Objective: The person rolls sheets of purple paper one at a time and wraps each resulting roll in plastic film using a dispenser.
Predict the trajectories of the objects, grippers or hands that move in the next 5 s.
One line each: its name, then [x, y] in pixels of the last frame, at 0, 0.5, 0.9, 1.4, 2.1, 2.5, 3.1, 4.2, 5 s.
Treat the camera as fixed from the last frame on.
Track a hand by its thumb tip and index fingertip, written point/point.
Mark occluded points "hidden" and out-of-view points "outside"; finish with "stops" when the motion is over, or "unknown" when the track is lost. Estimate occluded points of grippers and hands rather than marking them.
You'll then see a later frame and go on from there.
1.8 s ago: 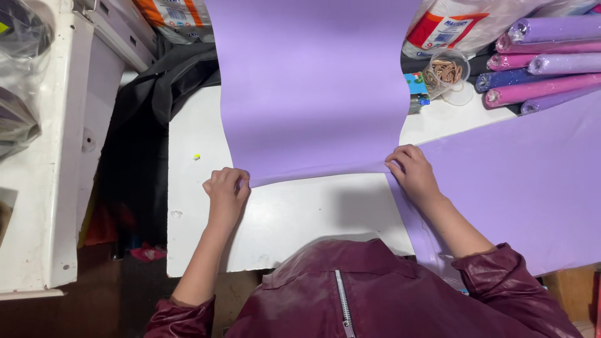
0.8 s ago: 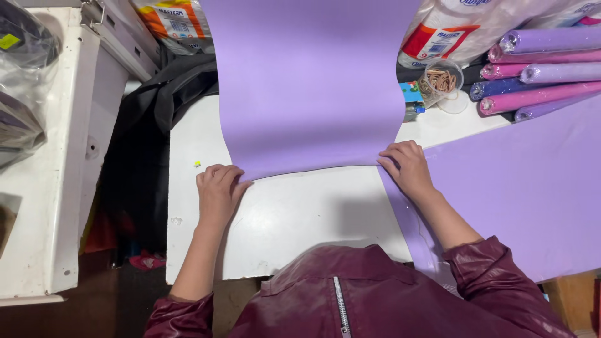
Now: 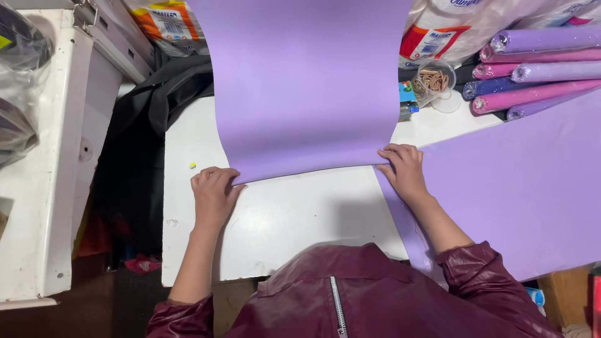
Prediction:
purple paper sheet: [306, 89] [306, 86] [306, 87] [313, 101] [312, 111] [311, 119] [313, 135] [309, 149] [312, 165]
left hand: [245, 185]/[238, 175] [235, 170]/[233, 165] [234, 171]/[232, 169] [241, 185]/[239, 179] [249, 181]/[240, 168] [239, 169]/[233, 171] [245, 171]/[245, 157] [283, 173]/[281, 152] [288, 191]/[286, 167]
right hand: [377, 165]/[379, 152] [380, 149]/[383, 148] [379, 150]/[382, 145] [380, 163]/[379, 159] [372, 166]/[378, 150] [376, 152]/[380, 146] [377, 150]/[374, 140] [338, 170]/[345, 143] [343, 179]/[343, 157]

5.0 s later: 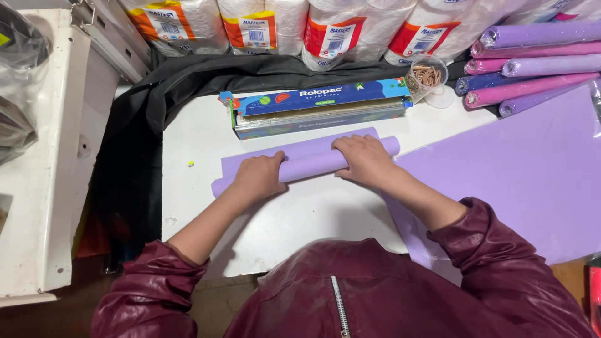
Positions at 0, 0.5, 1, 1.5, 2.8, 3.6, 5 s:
purple paper sheet: [308, 162] [321, 179] [327, 179] [343, 182] [457, 155] [446, 145] [402, 118]
left hand: [285, 189]/[283, 165] [292, 210]/[293, 189] [284, 197]/[287, 176] [236, 153]/[273, 157] [395, 108]/[402, 97] [389, 112]/[393, 103] [231, 127]/[233, 126]
right hand: [339, 175]/[339, 154] [350, 175]/[339, 155] [360, 185]/[349, 158] [356, 192]/[347, 176] [428, 168]/[415, 151] [423, 157]/[413, 138] [407, 138]/[403, 118]

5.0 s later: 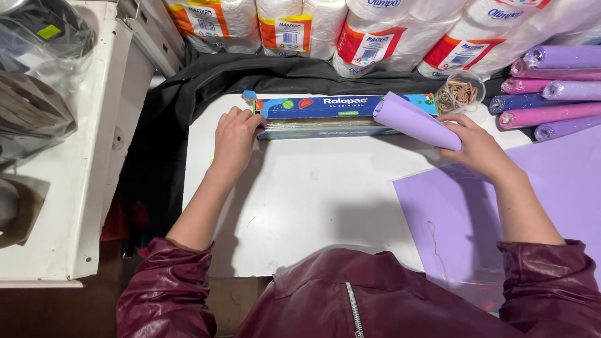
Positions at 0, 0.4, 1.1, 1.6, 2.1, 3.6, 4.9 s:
purple paper sheet: [434, 131] [428, 127] [455, 123] [492, 98] [513, 94] [432, 238] [377, 201]
piece of clear plastic film: hidden hidden [346, 117] [351, 91] [361, 48] [344, 180] [345, 170]
left hand: [259, 126]/[261, 126] [269, 131]/[265, 123] [266, 117]/[271, 112] [246, 84]/[259, 79] [238, 13]/[259, 1] [275, 236]/[273, 219] [272, 213]/[270, 212]
right hand: [438, 153]/[435, 131] [434, 145]/[428, 131] [439, 134]/[434, 123] [469, 117]/[463, 86] [513, 73]/[520, 25] [424, 256]/[427, 244] [347, 217]/[354, 213]

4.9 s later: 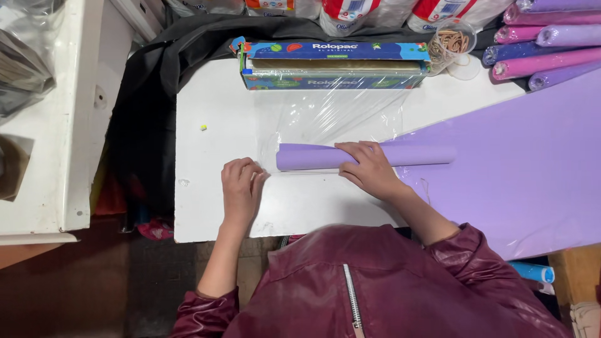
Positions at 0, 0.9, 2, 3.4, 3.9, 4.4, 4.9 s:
purple paper sheet: [366, 156] [366, 151] [363, 148] [365, 143] [361, 138] [361, 131] [364, 128]
piece of clear plastic film: [333, 127] [334, 122] [335, 123] [330, 120] [333, 117] [338, 115] [340, 115]
left hand: [262, 173]/[260, 172] [334, 160]/[327, 159] [331, 149]/[324, 150] [256, 144]/[251, 139] [301, 152]/[305, 138] [299, 139]/[305, 123] [297, 133]/[305, 119]
right hand: [338, 174]/[344, 169] [341, 169]/[349, 159] [409, 139]/[417, 135] [359, 156]/[362, 135] [359, 150]/[363, 127] [382, 128]/[389, 121] [370, 126]/[376, 117]

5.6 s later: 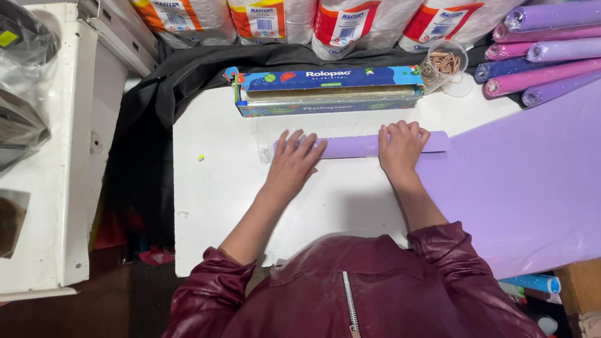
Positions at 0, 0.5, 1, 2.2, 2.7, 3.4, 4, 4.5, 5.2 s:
purple paper sheet: [359, 146] [361, 142] [363, 143] [362, 140] [360, 140] [358, 139] [366, 123] [364, 142] [376, 146]
piece of clear plastic film: [338, 137] [350, 133] [345, 133] [352, 137] [338, 138] [339, 139] [343, 123] [340, 143] [341, 170]
left hand: [315, 167]/[322, 140] [316, 153]/[323, 144] [314, 152]/[321, 141] [315, 153]/[321, 142] [315, 153]/[324, 138] [316, 152]/[324, 136] [315, 121]/[326, 108] [301, 161]/[310, 139] [328, 206]/[335, 187]
right hand: [383, 127]/[387, 139] [295, 114]/[290, 104] [240, 112]/[242, 109] [294, 104]/[292, 107] [351, 100]/[346, 103] [367, 144]/[372, 121] [370, 133]/[371, 111] [379, 159]/[369, 140] [348, 152]/[342, 150]

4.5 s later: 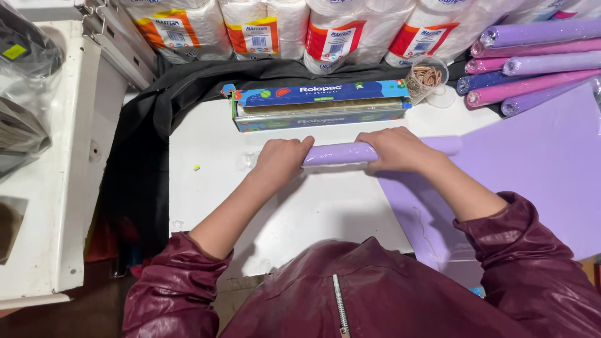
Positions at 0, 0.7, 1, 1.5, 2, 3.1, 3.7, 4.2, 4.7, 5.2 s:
purple paper sheet: [357, 152] [369, 156] [358, 168] [365, 170] [362, 173] [369, 167] [353, 175] [334, 166] [337, 177] [329, 183]
piece of clear plastic film: [333, 154] [335, 179] [336, 181] [335, 186] [337, 186] [337, 169] [322, 178] [315, 169] [320, 179] [313, 185]
left hand: [297, 171]/[305, 150] [323, 213]/[329, 195] [312, 223]/[319, 206] [311, 220]/[319, 206] [303, 227]/[316, 213] [273, 177]/[270, 173] [239, 168]/[250, 156] [252, 170]/[255, 169] [261, 184]/[259, 174] [239, 144]/[231, 125]
right hand: [371, 169]/[361, 150] [341, 162]/[336, 160] [374, 149]/[373, 145] [352, 176]/[339, 161] [380, 167]/[380, 150] [391, 174]/[400, 156] [371, 181]/[378, 163] [386, 170]/[391, 144] [399, 177]/[405, 155] [408, 118]/[409, 104]

